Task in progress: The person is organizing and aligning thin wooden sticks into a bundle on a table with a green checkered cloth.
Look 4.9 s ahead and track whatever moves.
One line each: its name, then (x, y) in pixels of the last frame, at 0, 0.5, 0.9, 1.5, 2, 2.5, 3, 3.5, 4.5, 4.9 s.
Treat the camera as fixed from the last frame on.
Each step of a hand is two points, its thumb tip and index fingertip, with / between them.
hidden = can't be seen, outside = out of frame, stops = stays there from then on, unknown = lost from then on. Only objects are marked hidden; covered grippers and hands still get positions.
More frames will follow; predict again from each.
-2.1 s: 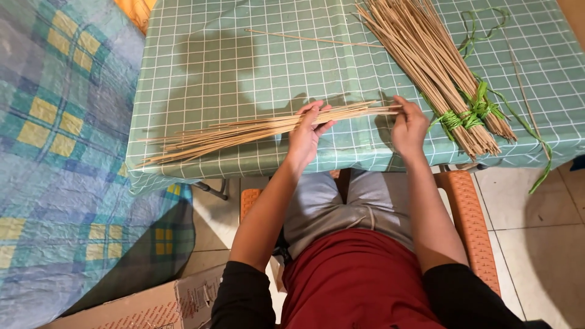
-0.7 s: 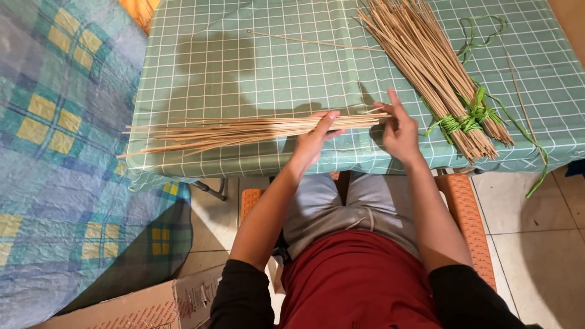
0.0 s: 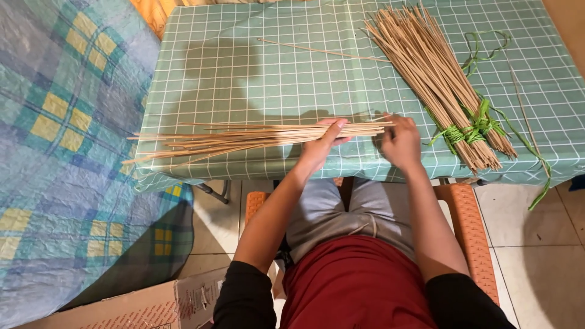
untied bundle of thin wooden sticks: (262, 136) (262, 134) (261, 134) (266, 132) (267, 127) (293, 106) (329, 87) (320, 100) (325, 89) (327, 87)
single thin wooden stick: (324, 52) (324, 52) (324, 52) (324, 52) (324, 52) (324, 52) (324, 52) (324, 52) (338, 54) (382, 76)
left hand: (342, 123)/(344, 121) (343, 124)/(345, 121) (340, 123)/(340, 120) (340, 120)/(341, 118) (342, 121)/(344, 121) (338, 135)/(338, 140) (350, 148)/(350, 153) (322, 113)/(333, 116) (317, 109)/(338, 115) (318, 109)/(338, 116)
right hand: (388, 132)/(384, 116) (387, 133)/(388, 111) (386, 139)/(381, 114) (385, 132)/(380, 113) (390, 134)/(372, 122) (391, 133)/(381, 127) (330, 177)/(329, 183) (322, 170)/(327, 183) (378, 75)/(379, 75) (407, 129)/(417, 124)

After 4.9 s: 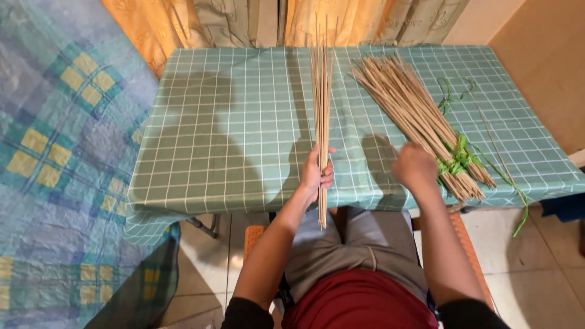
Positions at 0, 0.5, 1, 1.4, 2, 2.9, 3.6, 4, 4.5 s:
untied bundle of thin wooden sticks: (323, 126) (317, 121) (308, 125) (315, 126) (314, 126) (311, 127) (319, 131) stops
left hand: (315, 147)/(334, 153) (335, 152)/(332, 161) (311, 143)/(321, 162) (310, 142)/(324, 163) (297, 147)/(325, 162) (297, 147)/(325, 160) (303, 145)/(331, 160) stops
right hand: (397, 165)/(405, 159) (327, 213)/(324, 195) (326, 237)/(327, 198) (321, 232)/(322, 204) (323, 242)/(317, 218) (344, 152)/(341, 152) (349, 153)/(346, 152) stops

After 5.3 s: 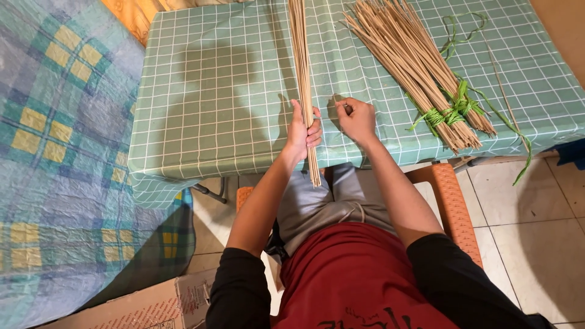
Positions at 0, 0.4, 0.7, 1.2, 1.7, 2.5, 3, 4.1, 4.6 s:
untied bundle of thin wooden sticks: (303, 84) (304, 84) (304, 83) (304, 84) (306, 83) (331, 58) (294, 42) (288, 112) (349, 70)
left hand: (290, 100)/(319, 114) (290, 100)/(319, 114) (290, 99)/(319, 114) (290, 99)/(318, 114) (320, 113)/(316, 117) (334, 124)/(330, 121) (300, 99)/(313, 94) (284, 94)/(303, 106) (289, 97)/(294, 93)
right hand: (340, 107)/(336, 107) (339, 106)/(335, 107) (340, 107)/(335, 106) (340, 107)/(335, 106) (318, 101)/(319, 107) (318, 48)/(322, 56) (306, 74)/(309, 78) (344, 127)/(349, 119) (378, 102)/(382, 104)

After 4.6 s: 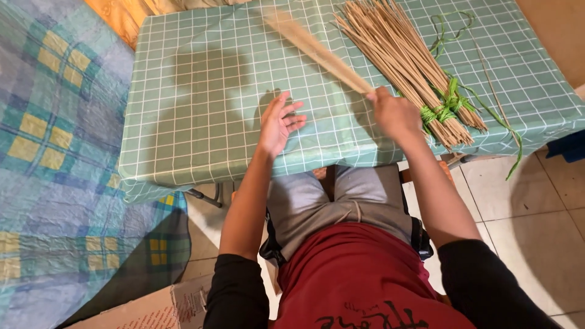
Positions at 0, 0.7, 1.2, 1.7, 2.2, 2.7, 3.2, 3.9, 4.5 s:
untied bundle of thin wooden sticks: (340, 69) (371, 67) (371, 78) stops
bundle of wooden sticks: (427, 60) (427, 60) (427, 60) (417, 54) (423, 52) (437, 45) (303, 80) (246, 127) (242, 132)
green plastic string: (453, 101) (453, 101) (447, 92) (441, 84) (437, 90) (461, 86) (379, 104) (330, 111) (340, 118)
left hand: (282, 98)/(287, 94) (286, 100)/(289, 93) (285, 99)/(290, 94) (287, 99)/(291, 95) (287, 100)/(291, 96) (288, 101)/(293, 98) (296, 109)/(300, 103) (292, 108)/(305, 108) (310, 112)/(325, 114)
right hand: (370, 101)/(375, 103) (391, 103)/(390, 84) (439, 91)/(450, 74) (444, 95)/(454, 95) (448, 93)/(459, 95) (456, 91)/(463, 88) (375, 113)/(378, 111) (346, 120)/(351, 110) (349, 123)/(349, 121)

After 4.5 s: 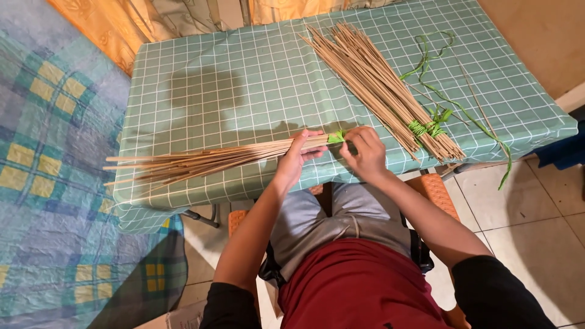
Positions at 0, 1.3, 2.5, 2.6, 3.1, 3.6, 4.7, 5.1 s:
bundle of wooden sticks: (239, 155) (235, 150) (240, 148) (237, 147) (248, 147) (255, 144) (236, 148) (234, 148)
green plastic string: (335, 137) (340, 137) (341, 135) (336, 131) (347, 131) (353, 136) (375, 116) (405, 87)
left hand: (306, 132)/(320, 133) (303, 131)/(314, 133) (297, 128)/(307, 128) (291, 126)/(301, 126) (290, 129)/(302, 128) (294, 132)/(308, 132) (269, 128)/(279, 126) (278, 132)/(288, 132)
right hand: (344, 141)/(345, 139) (339, 139)/(344, 140) (350, 137)/(345, 127) (348, 143)/(345, 129) (340, 142)/(344, 123) (346, 145)/(347, 126) (372, 118)/(367, 122) (409, 80)/(418, 92)

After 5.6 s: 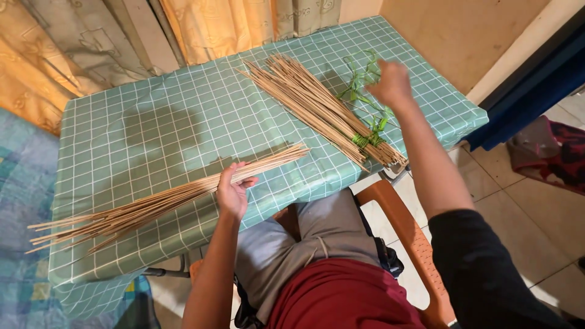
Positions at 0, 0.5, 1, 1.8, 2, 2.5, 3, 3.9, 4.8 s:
bundle of wooden sticks: (183, 193) (186, 192) (188, 173) (211, 164) stops
green plastic string: (367, 78) (353, 104) stops
stick bundle tied with green string: (336, 108) (336, 108) (336, 108) (336, 108) (336, 108) (336, 108) (327, 106) (322, 90) (209, 187)
right hand: (367, 84)/(377, 62) (270, 167)/(259, 144) (257, 163)/(251, 151) (293, 144)/(294, 126) (324, 139)/(331, 118) (333, 139)/(336, 124) (346, 136)/(358, 111) (350, 119)/(348, 103) (283, 162)/(288, 142)

